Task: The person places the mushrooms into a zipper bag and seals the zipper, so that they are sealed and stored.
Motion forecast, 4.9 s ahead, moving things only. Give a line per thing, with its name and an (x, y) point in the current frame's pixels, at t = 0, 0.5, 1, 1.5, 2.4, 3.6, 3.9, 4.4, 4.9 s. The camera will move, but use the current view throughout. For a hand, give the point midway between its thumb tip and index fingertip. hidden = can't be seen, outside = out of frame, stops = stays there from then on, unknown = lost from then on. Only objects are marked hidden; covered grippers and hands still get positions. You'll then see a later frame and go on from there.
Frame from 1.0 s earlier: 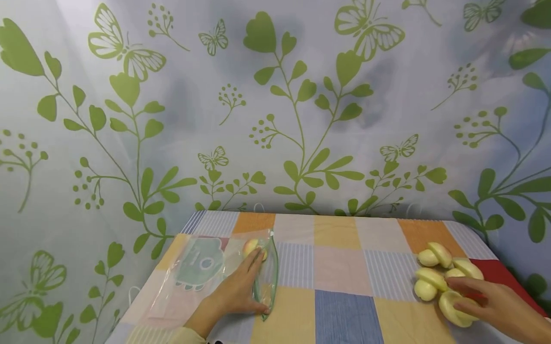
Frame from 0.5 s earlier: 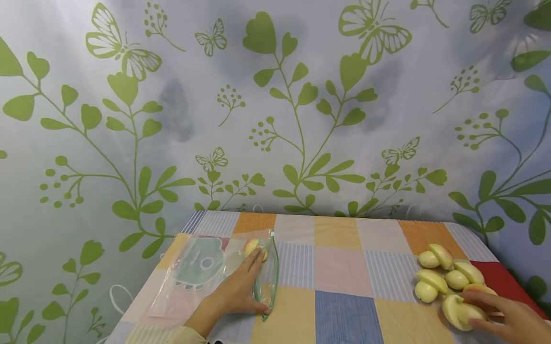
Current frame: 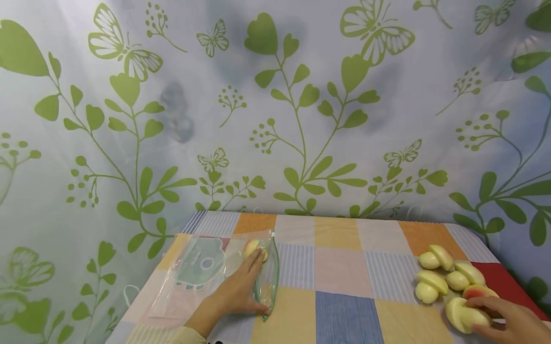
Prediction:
yellow toy mushroom with red-tipped cap: (465, 315) (458, 299) (435, 282) (393, 278) (368, 275) (321, 268) (306, 268) (284, 266) (272, 263)
right hand: (472, 318) (469, 302) (446, 285) (403, 279) (376, 276) (327, 270) (313, 270) (290, 267) (277, 263)

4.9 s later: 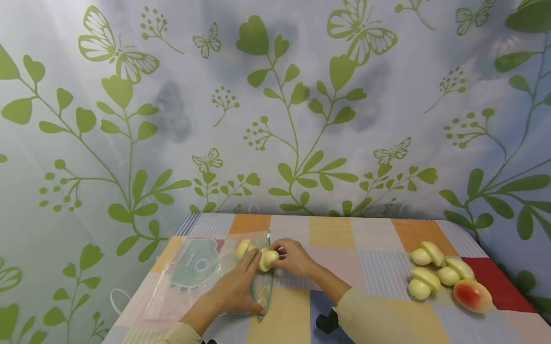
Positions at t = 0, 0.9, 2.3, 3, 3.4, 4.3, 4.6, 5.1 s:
yellow toy mushroom with red-tipped cap: (268, 259) (261, 256) (251, 253) (246, 254) (240, 253) stops
right hand: (273, 259) (268, 259) (264, 259) (261, 258) (261, 260) (273, 255) (281, 252) (288, 250)

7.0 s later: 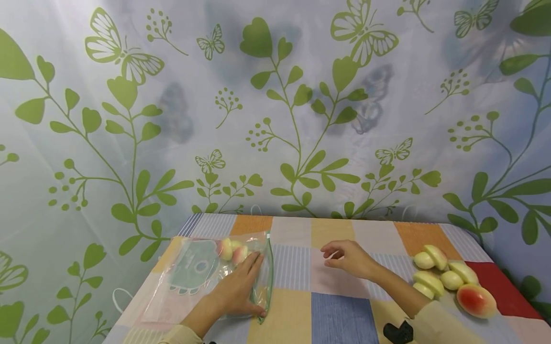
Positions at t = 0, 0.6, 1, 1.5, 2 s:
right hand: (327, 258) (336, 262) (343, 263) (355, 265) (370, 265)

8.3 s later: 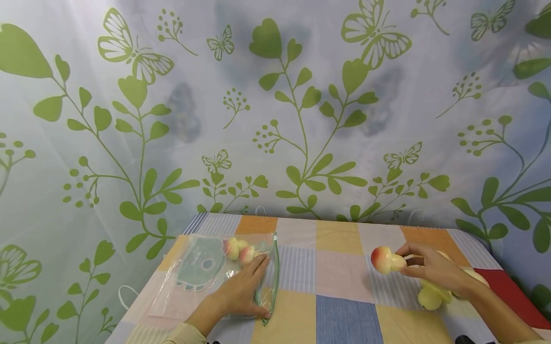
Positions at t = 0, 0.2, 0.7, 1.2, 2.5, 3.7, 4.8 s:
yellow toy mushroom with red cap: (387, 260) (378, 260) (363, 259) (347, 261) (313, 258) (292, 264) (281, 263)
right hand: (401, 264) (393, 265) (378, 264) (361, 265) (327, 262) (303, 267) (291, 265)

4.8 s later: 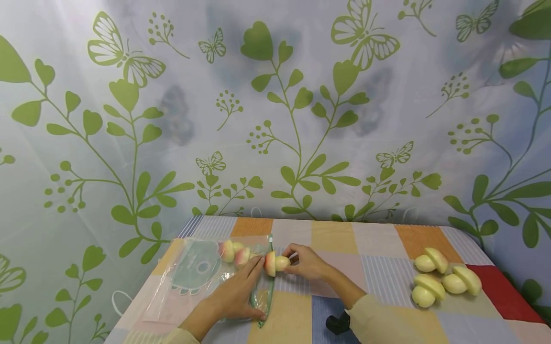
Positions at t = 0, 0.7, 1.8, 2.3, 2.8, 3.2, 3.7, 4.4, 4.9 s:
yellow toy mushroom with red cap: (275, 264) (269, 264) (260, 261) (253, 260) (246, 260) stops
right hand: (286, 266) (278, 267) (270, 263) (270, 263) (265, 266) (267, 268) (270, 266) (278, 261) (286, 259)

